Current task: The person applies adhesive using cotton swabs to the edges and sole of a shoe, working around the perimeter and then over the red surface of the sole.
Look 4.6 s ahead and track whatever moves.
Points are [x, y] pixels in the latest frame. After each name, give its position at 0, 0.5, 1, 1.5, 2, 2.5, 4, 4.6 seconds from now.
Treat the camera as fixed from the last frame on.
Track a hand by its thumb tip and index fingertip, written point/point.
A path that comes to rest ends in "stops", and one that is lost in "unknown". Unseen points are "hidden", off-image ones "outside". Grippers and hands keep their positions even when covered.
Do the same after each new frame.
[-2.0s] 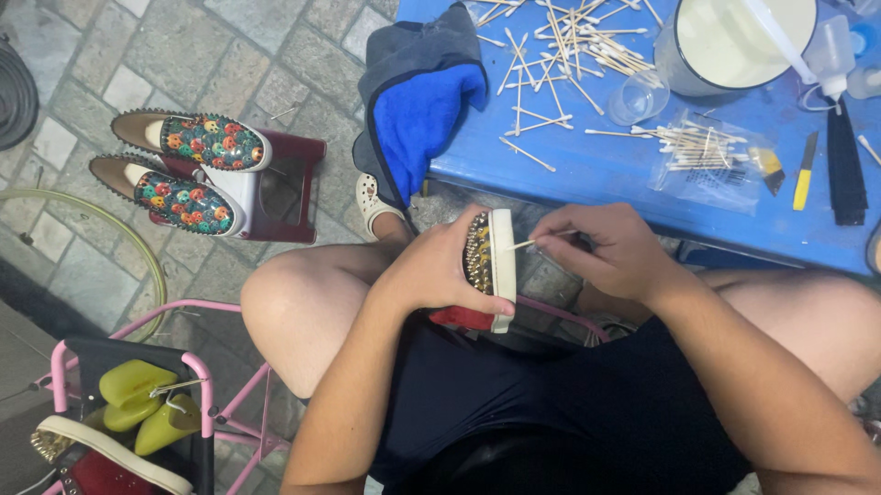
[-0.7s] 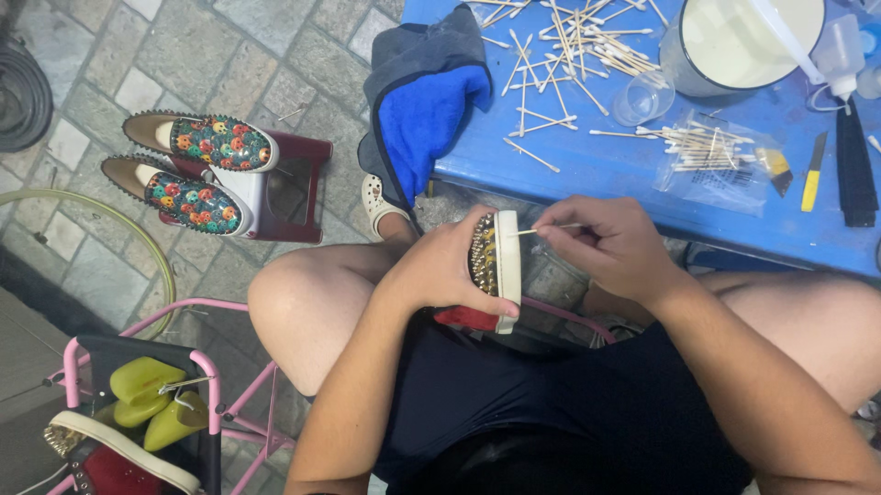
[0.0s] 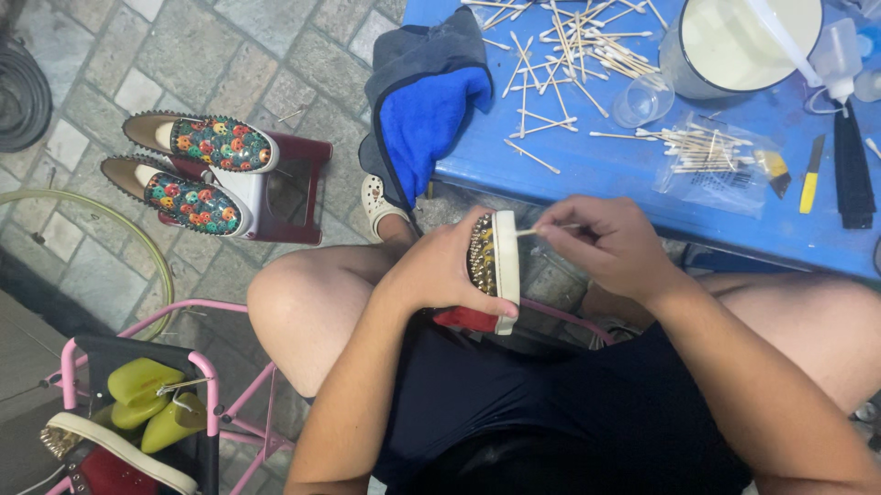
wooden cotton swab: [546, 230] [668, 113] [666, 93] [540, 252] [535, 262] [542, 230] [677, 106] [617, 198]
left hand: [513, 317]/[500, 217] [508, 327]/[502, 218] [504, 331]/[507, 214] [499, 332]/[504, 206] [501, 327]/[501, 210] [500, 322]/[499, 214] [507, 330]/[507, 222] [514, 326]/[501, 217]
right hand: [548, 234]/[543, 229] [671, 119]/[679, 114] [657, 88]/[670, 91] [546, 259]/[537, 243] [536, 273]/[530, 262] [542, 232]/[539, 224] [676, 102]/[695, 108] [633, 197]/[627, 184]

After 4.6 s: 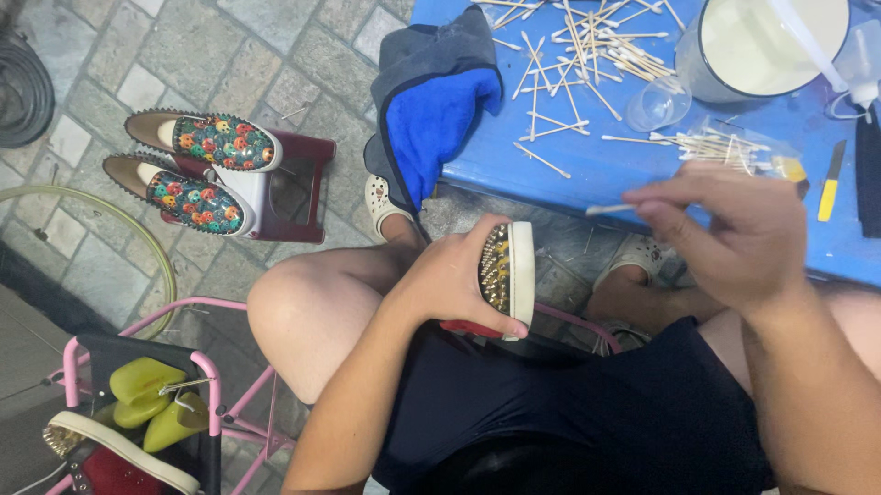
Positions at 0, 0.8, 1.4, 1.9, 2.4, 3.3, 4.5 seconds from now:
red sneaker with gold spikes: [501, 279] [506, 289] [504, 285] [509, 286] [510, 288] [510, 287] [514, 298]
wooden cotton swab: [626, 206] [573, 249] [571, 247] [574, 253] [575, 255] [575, 253] [680, 103]
left hand: [518, 333]/[506, 222] [530, 325]/[520, 231] [531, 322]/[518, 222] [534, 324]/[519, 226] [535, 326]/[522, 232] [534, 326]/[520, 233] [534, 342]/[529, 232]
right hand: [643, 205]/[636, 192] [578, 255]/[578, 243] [574, 252]/[571, 244] [573, 258]/[568, 255] [571, 262]/[564, 258] [577, 257]/[570, 256] [687, 113]/[697, 109]

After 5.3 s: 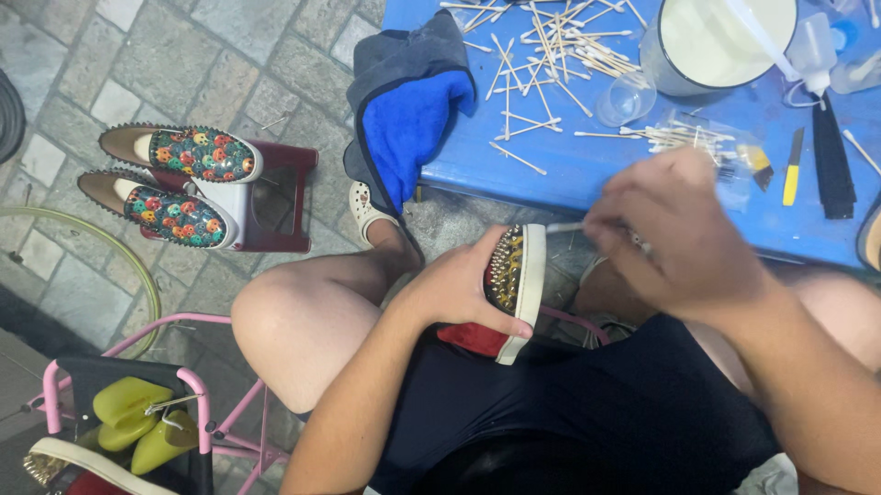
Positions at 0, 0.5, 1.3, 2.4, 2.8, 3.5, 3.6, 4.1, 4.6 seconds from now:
wooden cotton swab: [585, 224] [559, 271] [560, 259] [565, 249] [570, 243] [652, 101] [640, 104] [623, 163] [571, 257]
right hand: [596, 234]/[598, 223] [562, 276]/[562, 264] [558, 265]/[558, 254] [557, 255]/[556, 247] [566, 249]/[566, 242] [681, 123]/[674, 109] [675, 113]/[670, 103] [629, 180]/[629, 176] [569, 265]/[572, 255]

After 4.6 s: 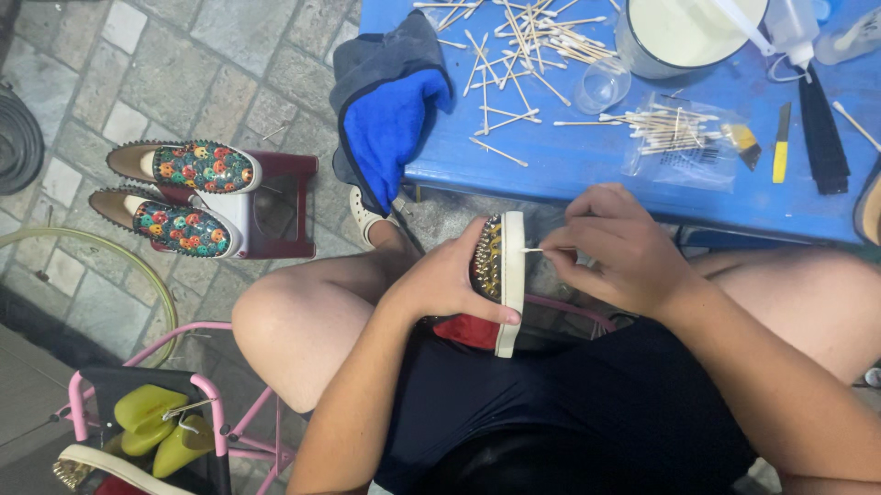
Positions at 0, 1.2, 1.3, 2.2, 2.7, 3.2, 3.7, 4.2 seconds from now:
wooden cotton swab: [552, 249] [553, 246] [553, 241] [552, 240] [554, 239] [550, 206] [638, 136] [632, 122]
right hand: [552, 257]/[553, 246] [547, 253]/[546, 241] [547, 254]/[545, 242] [548, 247]/[549, 238] [549, 244]/[549, 235] [546, 212]/[545, 201] [624, 148]/[628, 133] [629, 126]/[638, 121]

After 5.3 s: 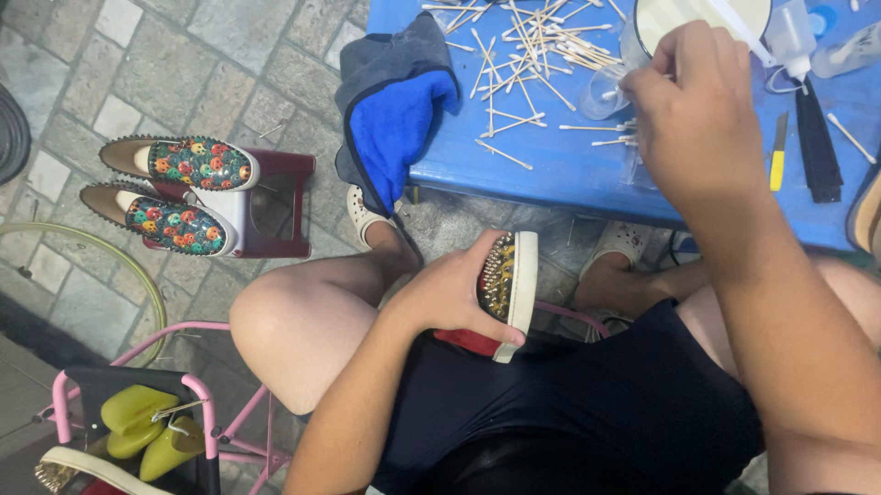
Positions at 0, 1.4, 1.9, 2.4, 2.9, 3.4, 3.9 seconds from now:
wooden cotton swab: [624, 89] [551, 276] [553, 262] [542, 267] [542, 279] [623, 102] [617, 144]
left hand: [516, 343]/[510, 234] [513, 326]/[500, 224] [515, 323]/[499, 226] [517, 321]/[497, 224] [515, 326]/[498, 232] stops
right hand: [647, 103]/[638, 98] [543, 286]/[538, 274] [543, 271]/[543, 260] [537, 276]/[539, 264] [539, 287]/[539, 276] [620, 99]/[635, 101] [619, 151]/[624, 148]

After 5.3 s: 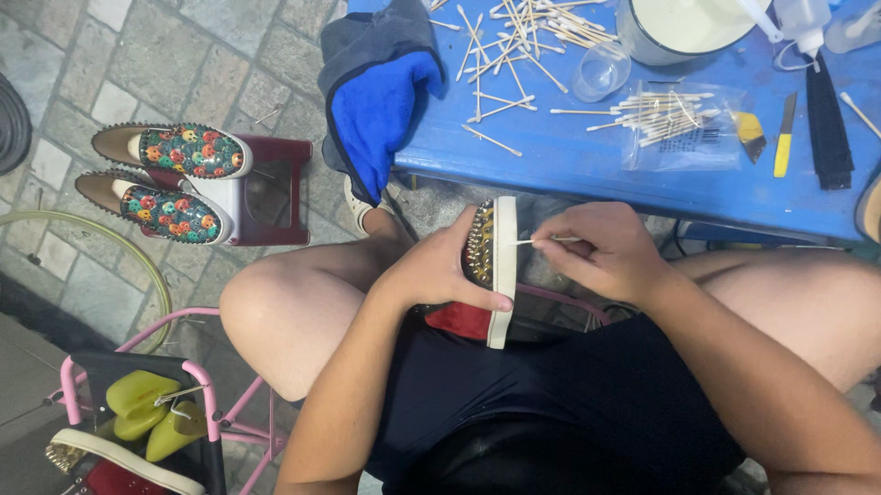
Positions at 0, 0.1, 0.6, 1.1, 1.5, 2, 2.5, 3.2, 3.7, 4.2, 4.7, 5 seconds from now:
wooden cotton swab: [542, 241] [542, 265] [547, 244] [545, 257] [543, 250] [534, 274] [628, 83] [557, 219] [542, 267] [537, 256] [534, 272] [536, 271]
right hand: [540, 252]/[539, 243] [538, 268]/[539, 260] [540, 259]/[540, 251] [533, 260]/[534, 256] [537, 262]/[540, 255] [533, 280]/[536, 273] [636, 91]/[641, 87] [562, 228]/[559, 214] [535, 273]/[537, 265] [531, 262]/[534, 253] [531, 275]/[533, 263] [533, 275]/[534, 263]

